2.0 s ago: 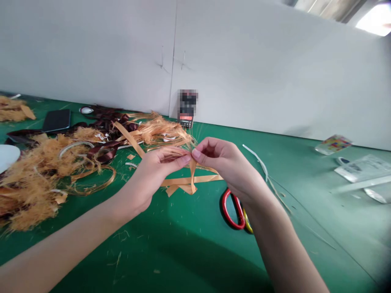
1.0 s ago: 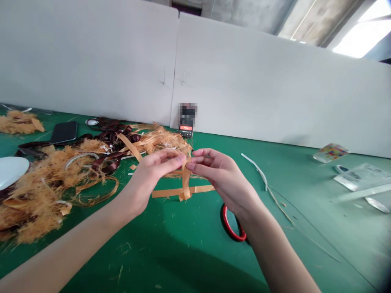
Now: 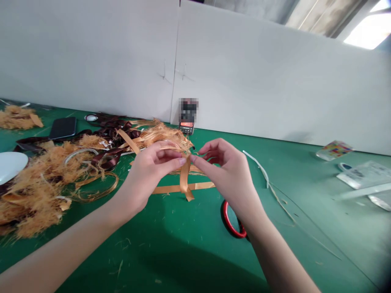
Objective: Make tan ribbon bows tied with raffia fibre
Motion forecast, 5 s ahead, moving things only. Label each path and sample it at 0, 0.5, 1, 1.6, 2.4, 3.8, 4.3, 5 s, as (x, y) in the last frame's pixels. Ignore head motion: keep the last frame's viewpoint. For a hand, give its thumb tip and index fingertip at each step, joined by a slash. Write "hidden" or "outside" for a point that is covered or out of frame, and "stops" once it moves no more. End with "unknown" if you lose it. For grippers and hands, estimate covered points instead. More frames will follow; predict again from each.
tan ribbon with frayed end: (185, 174) (181, 175) (181, 173) (184, 167) (181, 175) (172, 170) (178, 182) (207, 189)
left hand: (188, 158)/(181, 151) (188, 160)/(183, 153) (189, 162)/(185, 155) (186, 163)/(185, 154) (187, 164)/(184, 156) (182, 154)/(177, 145) (185, 163)/(185, 157) (168, 155)/(171, 148)
right hand: (194, 157)/(201, 156) (197, 161)/(188, 166) (197, 161)/(192, 168) (209, 153)/(205, 154) (198, 168)/(195, 172) (223, 146)/(229, 136) (181, 167)/(192, 156) (207, 176)/(216, 175)

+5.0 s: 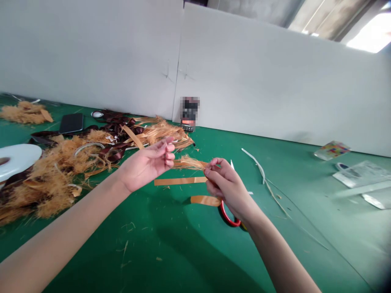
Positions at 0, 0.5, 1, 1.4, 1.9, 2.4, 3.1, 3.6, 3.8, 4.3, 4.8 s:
tan ribbon with frayed end: (205, 179) (201, 189) (197, 181) (192, 173) (195, 189) (196, 197) (189, 183) (192, 185) (194, 181) (190, 186) (195, 183)
left hand: (170, 148)/(173, 142) (196, 177)/(197, 180) (191, 164)/(178, 150) (191, 159)/(191, 157) (188, 163)/(191, 163) (181, 158)/(187, 157) (188, 165)/(187, 172) (188, 169)/(191, 173) (190, 169)/(192, 176) (188, 173)/(187, 180) (189, 172)/(187, 181)
right hand: (205, 167)/(212, 167) (193, 179)/(200, 175) (195, 168)/(199, 177) (194, 164)/(196, 175) (189, 171)/(194, 185) (189, 173)/(198, 189) (189, 169)/(188, 176) (193, 169)/(190, 172) (196, 166)/(193, 171) (192, 174)/(186, 174) (201, 167)/(197, 172)

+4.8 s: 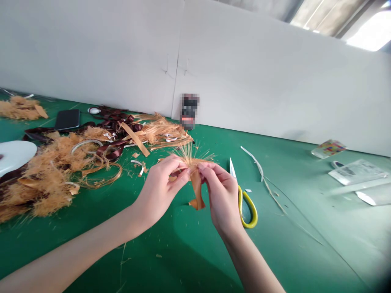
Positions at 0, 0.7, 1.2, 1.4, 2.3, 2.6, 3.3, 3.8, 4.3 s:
tan ribbon with frayed end: (195, 181) (179, 190) (190, 188) (199, 186) (211, 167) (205, 157) (204, 156) (192, 160) (184, 159)
left hand: (189, 170)/(187, 179) (186, 163)/(190, 161) (188, 165)/(189, 161) (181, 152)/(183, 149) (173, 148)/(170, 161) (164, 131)/(162, 135) (184, 151)/(186, 157) (181, 143)/(186, 152) (179, 137)/(193, 133)
right hand: (201, 165)/(197, 170) (184, 173)/(186, 187) (189, 175)/(195, 188) (196, 171)/(199, 180) (198, 152)/(202, 162) (197, 150)/(204, 161) (196, 146)/(195, 153) (192, 153)/(191, 151) (198, 154)/(195, 162)

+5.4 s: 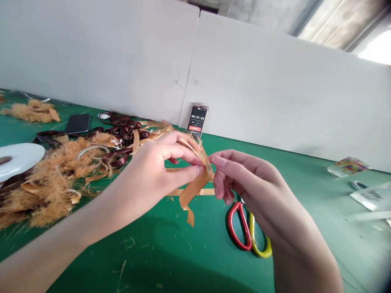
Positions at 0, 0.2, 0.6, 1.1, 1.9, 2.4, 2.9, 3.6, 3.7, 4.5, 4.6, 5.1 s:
tan ribbon with frayed end: (197, 183) (201, 182) (205, 175) (205, 182) (202, 183) (202, 185) (205, 186) (178, 207) (179, 207) (181, 189) (179, 186) (176, 203)
left hand: (204, 167)/(207, 173) (207, 171)/(208, 180) (206, 168)/(204, 178) (204, 162)/(202, 170) (197, 148)/(198, 159) (213, 173)/(206, 180) (202, 172)/(197, 178) (190, 191)/(186, 194) (190, 194)/(186, 196) (182, 191)/(177, 189) (178, 188)/(173, 185) (179, 179)/(176, 178)
right hand: (211, 157)/(211, 173) (206, 157)/(207, 172) (218, 152)/(219, 167) (208, 165)/(214, 148) (206, 166)/(213, 149) (213, 154)/(213, 162) (207, 159)/(210, 165) (199, 192)/(198, 191) (200, 192)/(200, 191) (198, 189)/(201, 198) (198, 192)/(202, 201) (200, 186)/(195, 185)

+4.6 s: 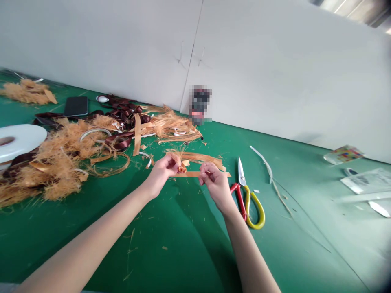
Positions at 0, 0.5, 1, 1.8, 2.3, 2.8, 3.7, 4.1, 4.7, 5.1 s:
tan ribbon with frayed end: (182, 167) (180, 181) (184, 180) (186, 182) (184, 183) (183, 182) (184, 183) (187, 183) stops
left hand: (181, 168)/(177, 165) (183, 159)/(180, 159) (183, 159)/(178, 160) (192, 170)/(188, 163) (193, 173)/(186, 167) (191, 170)/(184, 165) (192, 169)/(186, 169) (193, 168)/(185, 168) (192, 170)/(188, 165) (194, 172)/(190, 166)
right hand: (200, 172)/(204, 180) (202, 167)/(198, 166) (186, 177)/(190, 184) (197, 170)/(198, 172) (200, 167)/(202, 163) (217, 161)/(217, 163) (193, 172)/(202, 165) (200, 168)/(209, 163) (200, 169)/(202, 179) (197, 169)/(199, 174)

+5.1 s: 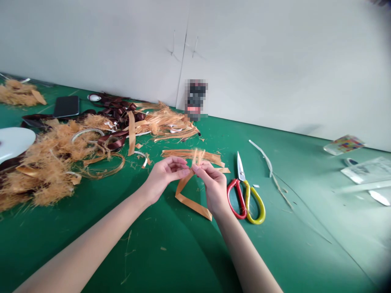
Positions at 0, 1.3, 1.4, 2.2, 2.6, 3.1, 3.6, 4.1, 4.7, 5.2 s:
tan ribbon with frayed end: (183, 182) (182, 182) (182, 183) (179, 184) (179, 180) (181, 180) (182, 174) (209, 165) (207, 164) (206, 151)
left hand: (190, 170)/(186, 164) (192, 174)/(187, 168) (193, 178)/(186, 171) (191, 176)/(181, 172) (188, 171)/(183, 160) (190, 171)/(183, 168) (181, 157)/(176, 163) (158, 94)/(162, 108) (193, 145)/(192, 161) (155, 102)/(156, 133)
right hand: (194, 166)/(195, 172) (192, 171)/(197, 173) (193, 171)/(198, 174) (225, 160)/(224, 163) (185, 172)/(197, 161) (175, 184)/(187, 169) (184, 171)/(186, 179) (205, 159)/(204, 161) (203, 152)/(215, 167) (202, 144)/(208, 158)

